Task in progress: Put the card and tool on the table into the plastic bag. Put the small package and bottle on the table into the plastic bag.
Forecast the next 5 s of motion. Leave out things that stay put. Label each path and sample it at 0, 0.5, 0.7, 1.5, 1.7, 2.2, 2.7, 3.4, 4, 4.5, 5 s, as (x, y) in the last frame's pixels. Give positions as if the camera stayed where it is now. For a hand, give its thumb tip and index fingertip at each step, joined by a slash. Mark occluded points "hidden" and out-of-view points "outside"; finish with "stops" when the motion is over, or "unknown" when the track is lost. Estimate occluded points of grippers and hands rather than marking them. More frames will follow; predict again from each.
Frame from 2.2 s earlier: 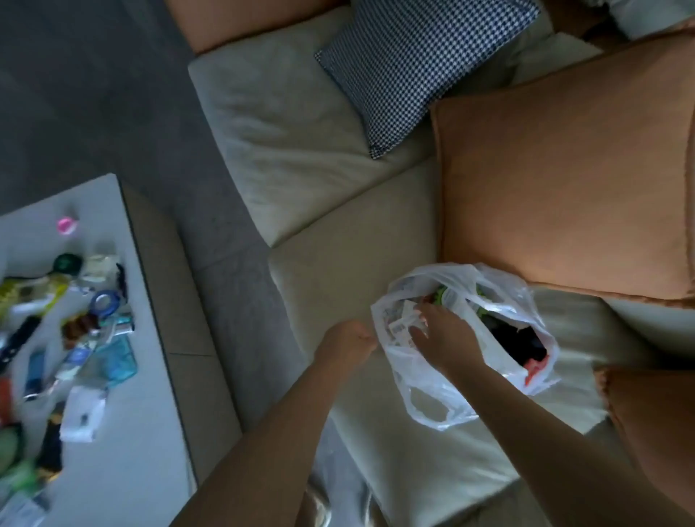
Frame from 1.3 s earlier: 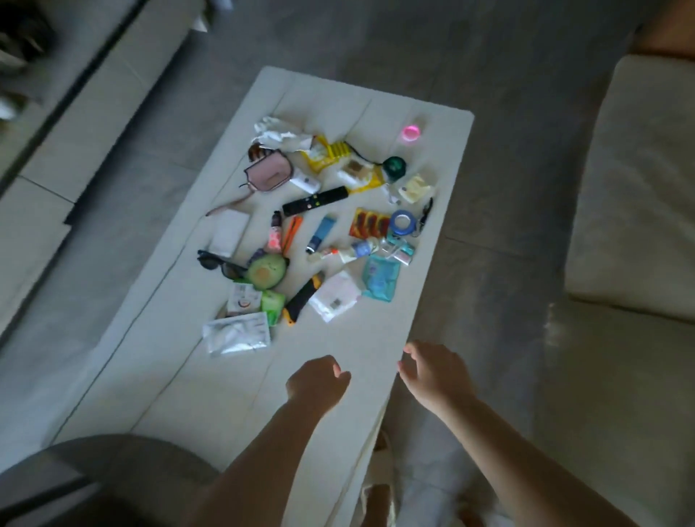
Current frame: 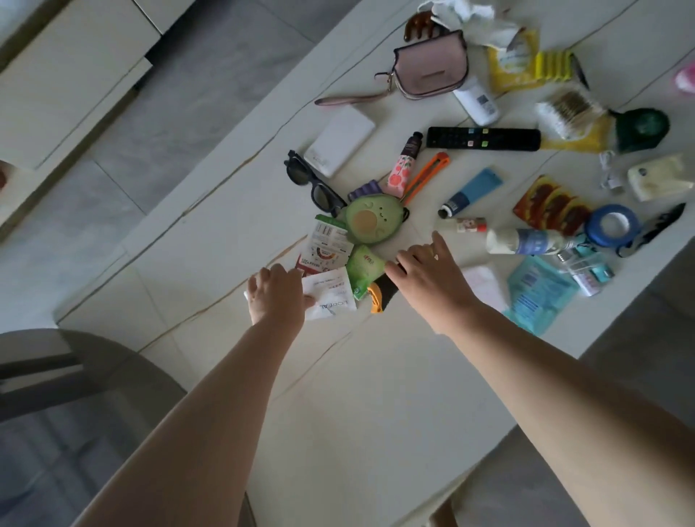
flat white sachet: (317, 294) (399, 269) (405, 282) outside outside outside outside outside stops
small green packet: (365, 269) (369, 265) (370, 263) (691, 453) outside outside outside outside stops
black and orange utility knife: (384, 290) (489, 285) (497, 299) outside outside outside outside outside outside stops
left hand: (312, 294)/(292, 276) (388, 276)/(363, 259) (391, 284)/(367, 265) outside outside outside outside outside outside outside outside
right hand: (436, 278)/(414, 270) (489, 287)/(485, 299) (495, 318)/(490, 312) outside outside outside outside outside unknown

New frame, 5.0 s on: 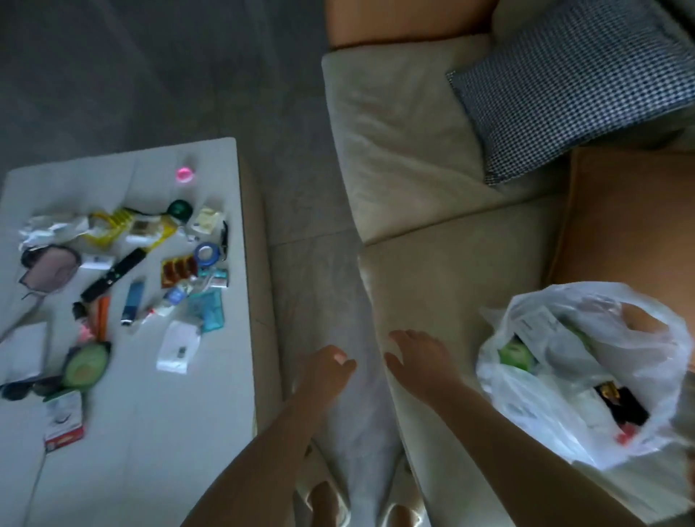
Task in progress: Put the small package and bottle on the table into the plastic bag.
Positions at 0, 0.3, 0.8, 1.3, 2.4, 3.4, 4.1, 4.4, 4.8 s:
white and pink tissue pack: (178, 347) (178, 347) (178, 347) (178, 347) (202, 330) (225, 315) (310, 289) (420, 314) (556, 360)
teal packet: (206, 310) (206, 310) (206, 310) (206, 310) (206, 310) (207, 293) (285, 257) (403, 271) (538, 325)
small clear bottle: (215, 281) (215, 281) (215, 281) (215, 281) (211, 288) (248, 280) (360, 274) (480, 310) (630, 393)
left hand: (352, 361)/(344, 360) (250, 368)/(248, 369) (168, 377)/(170, 381) (166, 336)/(156, 333) (188, 330)/(179, 333) (208, 300)/(182, 280) (296, 268)/(289, 263) (426, 289)/(415, 284) (575, 358)/(558, 346)
right hand: (386, 349)/(388, 329) (282, 351)/(289, 330) (207, 348)/(216, 336) (207, 284)/(196, 272) (217, 289)/(215, 278) (242, 281)/(248, 285) (355, 270)/(363, 266) (462, 303)/(478, 311) (622, 394)/(625, 399)

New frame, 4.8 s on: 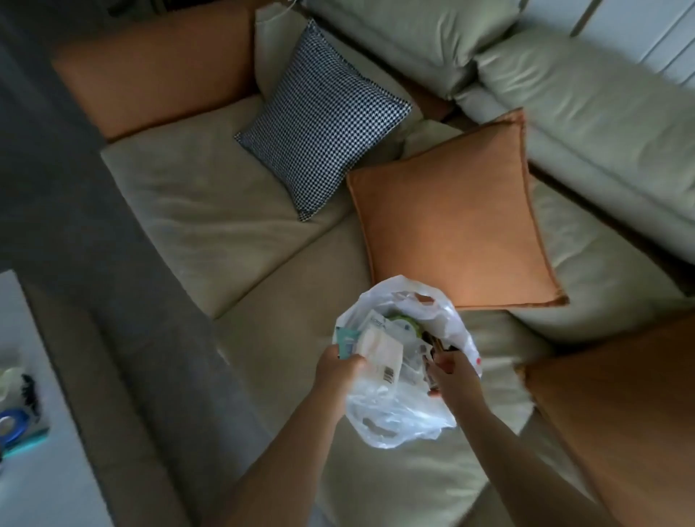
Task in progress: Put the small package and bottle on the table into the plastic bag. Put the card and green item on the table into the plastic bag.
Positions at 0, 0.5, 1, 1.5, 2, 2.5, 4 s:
white and pink tissue pack: (377, 360) (394, 338) (393, 311) stops
teal packet: (346, 341) (388, 345) (364, 357) stops
left hand: (369, 361)/(365, 352) (401, 349)/(390, 329) (337, 388)/(337, 385) (125, 503)/(129, 485) outside outside outside
right hand: (426, 363)/(432, 366) (437, 368)/(437, 351) (364, 359)/(362, 345) (155, 460)/(168, 436) outside outside outside

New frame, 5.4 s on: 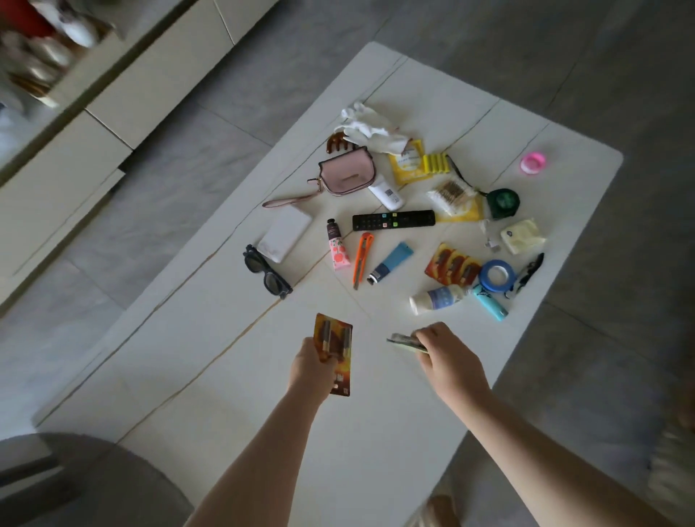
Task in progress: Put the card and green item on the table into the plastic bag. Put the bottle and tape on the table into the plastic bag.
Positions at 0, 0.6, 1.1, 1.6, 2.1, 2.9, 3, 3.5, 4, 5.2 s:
battery card with red and white back: (332, 353) (572, 459) outside outside outside stops
green avocado pouch: (408, 343) outside outside outside outside hidden hidden hidden hidden hidden
white bottle with blue label: (438, 299) (438, 299) (438, 299) (438, 299) (438, 299) (438, 299) (438, 299) (438, 299) (438, 299) (463, 260)
red and yellow battery pack: (453, 266) (453, 266) (453, 266) (453, 266) (453, 266) (453, 266) (453, 266) (453, 266) (453, 266) (464, 277)
small turquoise tube: (490, 303) (490, 303) (490, 303) (490, 303) (490, 303) (490, 303) (490, 303) (490, 303) (490, 303) (487, 284)
left hand: (329, 354)/(321, 344) (631, 494)/(597, 459) outside outside outside outside/(572, 516) (557, 494)/(527, 471) (489, 359)/(461, 357) (457, 297)/(441, 278) (452, 270)/(449, 245)
right hand: (419, 363)/(417, 349) outside outside outside outside outside (627, 524)/(620, 490) (554, 368)/(549, 356) (501, 305)/(497, 288) (484, 283)/(503, 262)

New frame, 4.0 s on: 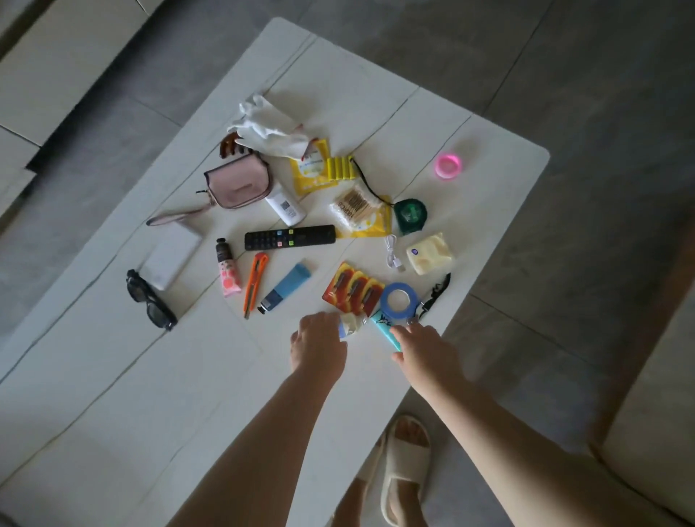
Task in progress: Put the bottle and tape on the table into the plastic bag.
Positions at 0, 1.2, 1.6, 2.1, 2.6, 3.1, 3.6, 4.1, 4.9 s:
white bottle with blue label: (349, 325) (362, 285) (342, 295) (445, 380) outside outside outside outside outside
red and yellow battery pack: (354, 290) (362, 305) (348, 319) (455, 428) outside outside outside outside outside
blue tape roll: (399, 301) (389, 303) (390, 331) (519, 437) outside outside outside outside outside
small turquoise tube: (387, 331) (387, 312) (403, 315) (552, 430) outside outside outside hidden hidden
left hand: (345, 333)/(333, 308) (353, 295)/(351, 266) (343, 312)/(327, 297) (449, 412)/(426, 379) outside outside outside outside outside
right hand: (391, 342)/(392, 319) (382, 312)/(405, 287) (397, 321)/(402, 323) (525, 434)/(537, 416) outside outside outside outside outside

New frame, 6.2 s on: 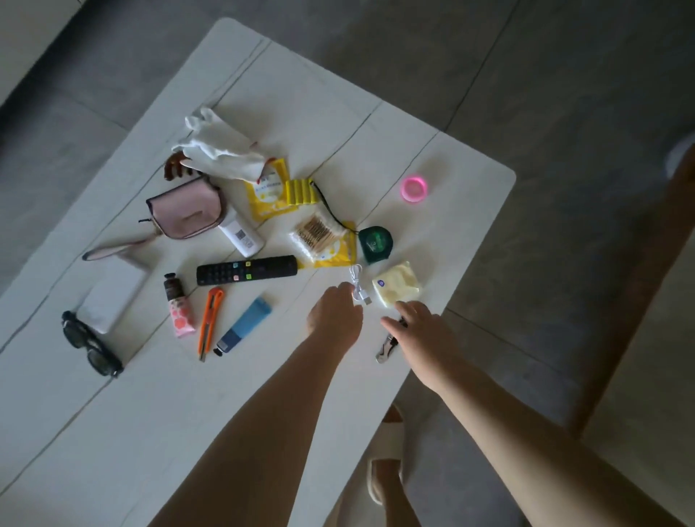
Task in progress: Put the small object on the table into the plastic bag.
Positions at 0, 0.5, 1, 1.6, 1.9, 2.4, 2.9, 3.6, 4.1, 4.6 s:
green tape measure: (375, 243) (375, 243) (378, 241) (381, 246) (394, 271) outside outside outside outside outside
coiled white cable: (358, 285) (357, 273) (373, 229) (378, 240) hidden hidden hidden outside outside outside
pale yellow tissue pack: (396, 284) (396, 284) (390, 303) (403, 303) (470, 362) outside outside outside outside outside
black folding corkscrew: (390, 341) (382, 321) (398, 285) (399, 288) (458, 322) outside outside hidden hidden hidden
left hand: (355, 298)/(349, 282) (351, 289)/(339, 271) (387, 253)/(370, 211) (386, 257)/(368, 214) (398, 273)/(376, 269) outside outside outside outside outside
right hand: (417, 357)/(394, 328) (407, 313)/(398, 311) (394, 333)/(390, 280) (399, 309)/(401, 277) (462, 341)/(460, 343) outside outside outside outside outside

